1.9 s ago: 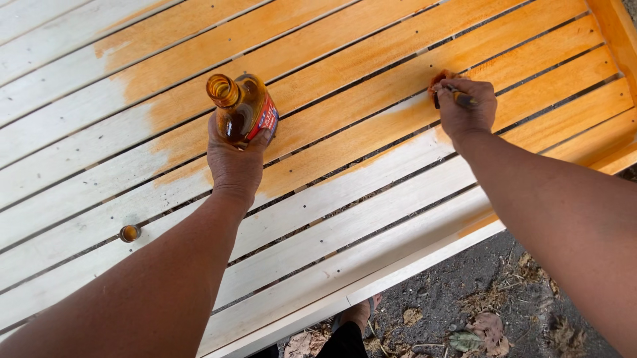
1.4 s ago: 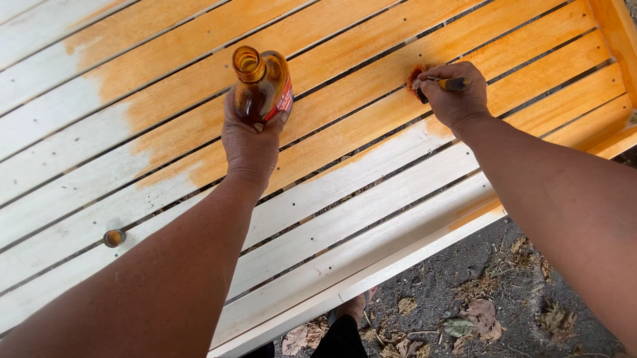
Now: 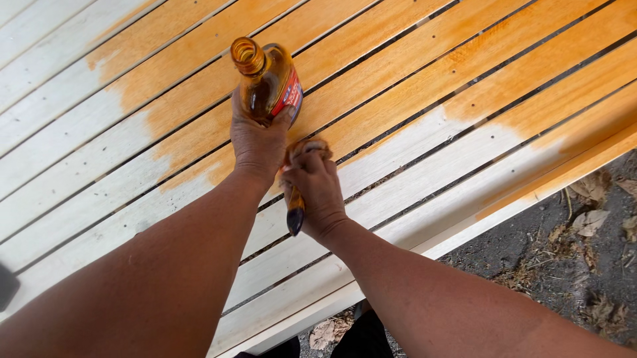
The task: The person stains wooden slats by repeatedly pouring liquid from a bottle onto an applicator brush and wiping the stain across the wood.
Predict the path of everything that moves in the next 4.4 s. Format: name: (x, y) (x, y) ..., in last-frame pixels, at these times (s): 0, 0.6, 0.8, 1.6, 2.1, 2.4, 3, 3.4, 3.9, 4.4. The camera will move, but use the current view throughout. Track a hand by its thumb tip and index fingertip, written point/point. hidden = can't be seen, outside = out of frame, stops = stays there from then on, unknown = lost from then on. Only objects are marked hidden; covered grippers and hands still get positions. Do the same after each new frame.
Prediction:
amber glass bottle with red label: (269, 84) (254, 94) (257, 93) (114, 199) (132, 196) (142, 200) (125, 226) outside outside outside
yellow-handled brush with sponge pad: (301, 184) (402, 122) (276, 228) (310, 150) (252, 235) (319, 221) (376, 193) (386, 227) (302, 218) (316, 184)
left hand: (292, 111)/(263, 81) (278, 123)/(247, 88) (272, 121)/(235, 88) (150, 214)/(109, 193) (159, 210)/(123, 185) (161, 227)/(136, 179) (160, 283)/(131, 174) outside unknown
right hand: (296, 185)/(289, 175) (391, 115)/(393, 112) (276, 224)/(269, 218) (291, 155)/(288, 150) (240, 240)/(242, 228) (288, 221)/(296, 211) (332, 177)/(338, 154) (383, 171)/(328, 179) (298, 184)/(242, 173) (286, 122)/(262, 115)

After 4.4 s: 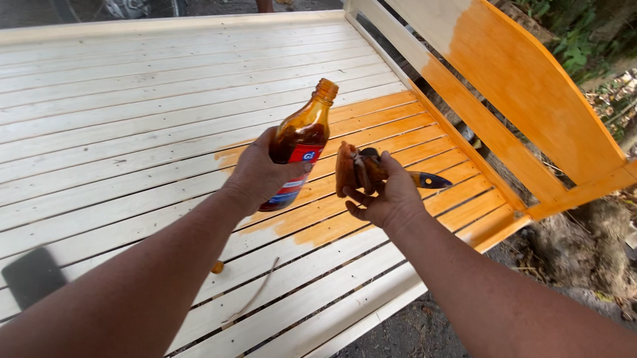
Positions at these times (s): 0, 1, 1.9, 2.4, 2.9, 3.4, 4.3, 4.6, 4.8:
amber glass bottle with red label: (299, 147) (347, 174) (342, 175) (337, 183) (346, 217) (373, 197) (375, 205) stops
yellow-handled brush with sponge pad: (383, 175) (443, 214) (444, 181) (438, 185) (428, 195) (432, 228) (388, 269) (390, 268) (444, 230)
left hand: (312, 169)/(297, 136) (335, 191)/(352, 174) (335, 202)/(339, 170) (329, 207)/(335, 176) (354, 233)/(343, 205) (375, 216)/(366, 193) (378, 222)/(369, 201) stops
right hand: (385, 155)/(367, 164) (449, 194)/(427, 201) (456, 162)/(432, 169) (441, 166)/(424, 174) (435, 179)/(415, 185) (425, 222)/(422, 224) (391, 272)/(396, 280) (388, 268)/(390, 268) (434, 238)/(437, 240)

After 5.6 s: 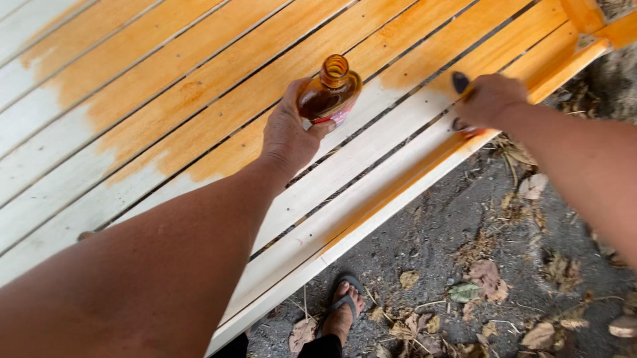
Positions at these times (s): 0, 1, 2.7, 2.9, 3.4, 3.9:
amber glass bottle with red label: (328, 93) (327, 104) (252, 149) (190, 178) (196, 150) (181, 133)
yellow-handled brush with sponge pad: (466, 105) (493, 131) (318, 305) (277, 312) (340, 182) (328, 199)
left hand: (333, 126)/(314, 83) (333, 133)/(318, 91) (265, 179)/(247, 134) (204, 206)/(186, 158) (195, 180)/(193, 132) (201, 160)/(208, 135)
right hand: (454, 113)/(466, 112) (483, 127)/(491, 118) (309, 289)/(313, 276) (265, 305)/(265, 292) (352, 170)/(321, 166) (323, 175)/(312, 178)

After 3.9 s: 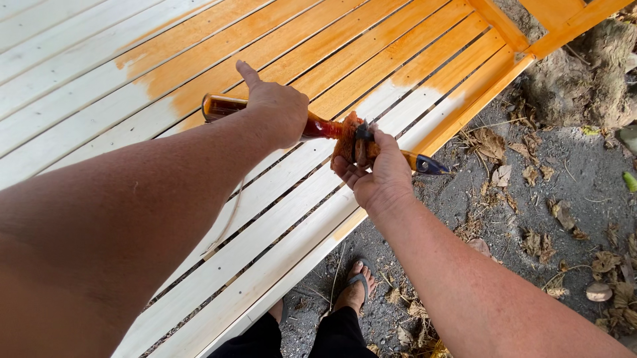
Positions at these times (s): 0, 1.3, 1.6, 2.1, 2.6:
amber glass bottle with red label: (271, 117) (248, 111) (253, 110) (258, 107) (258, 114)
yellow-handled brush with sponge pad: (380, 149) (312, 139) (298, 163) (296, 196) (346, 134)
left hand: (285, 135)/(286, 120) (264, 127)/(242, 107) (266, 128)/(244, 108) (273, 126)/(251, 106) (272, 131)/(253, 111)
right hand: (379, 127)/(365, 140) (313, 126)/(323, 123) (294, 162)/(286, 152) (294, 188)/(287, 176) (344, 136)/(343, 128)

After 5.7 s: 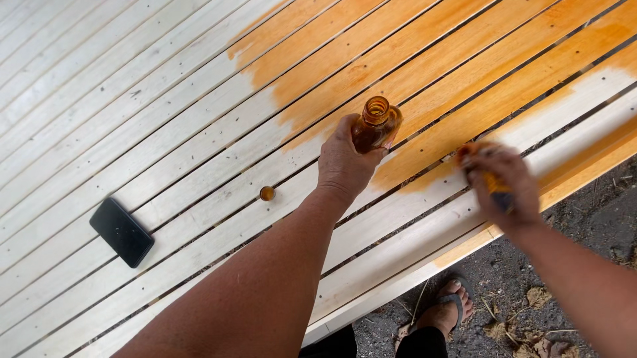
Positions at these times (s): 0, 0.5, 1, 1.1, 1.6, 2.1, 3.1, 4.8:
amber glass bottle with red label: (376, 127) (366, 130) (406, 119) (406, 123) (414, 101) (442, 98) (419, 94) (458, 69)
yellow-handled brush with sponge pad: (484, 175) (385, 259) (525, 165) (538, 154) (562, 159) (572, 119) (449, 194) (478, 207)
left hand: (384, 150)/(363, 123) (383, 155)/(358, 122) (406, 153)/(397, 106) (404, 159)/(400, 112) (427, 127)/(430, 100) (441, 136)/(436, 87) (436, 118)/(414, 84) (467, 96)/(446, 59)
right hand: (472, 179)/(470, 164) (375, 258)/(368, 247) (535, 142)/(502, 148) (562, 136)/(516, 142) (578, 127)/(540, 142) (588, 93)/(540, 98) (454, 174)/(462, 164) (481, 187)/(496, 177)

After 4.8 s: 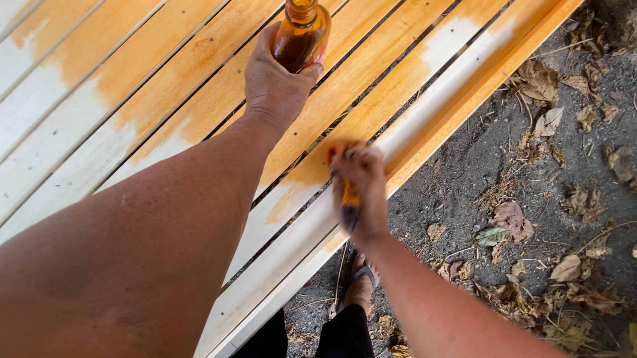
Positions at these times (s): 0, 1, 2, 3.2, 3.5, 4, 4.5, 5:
amber glass bottle with red label: (302, 36) (294, 34) (309, 16) (299, 22) (301, 18) (310, 16) (313, 15) (308, 24)
yellow-handled brush with sponge pad: (347, 183) (372, 145) (460, 29) (493, 26) (497, 12) (503, 27) (350, 175) (397, 98)
left hand: (317, 66)/(287, 24) (314, 59)/(283, 17) (325, 52)/(295, 6) (322, 50)/(292, 5) (323, 49)/(290, 2) (328, 48)/(299, 5) (333, 44)/outside (326, 42)/(296, 5)
right hand: (347, 163)/(359, 150) (361, 145)/(360, 133) (443, 28)/(453, 15) (491, 11)/(491, 14) outside/(501, 26) outside/(508, 15) (333, 177)/(347, 170) (388, 98)/(395, 95)

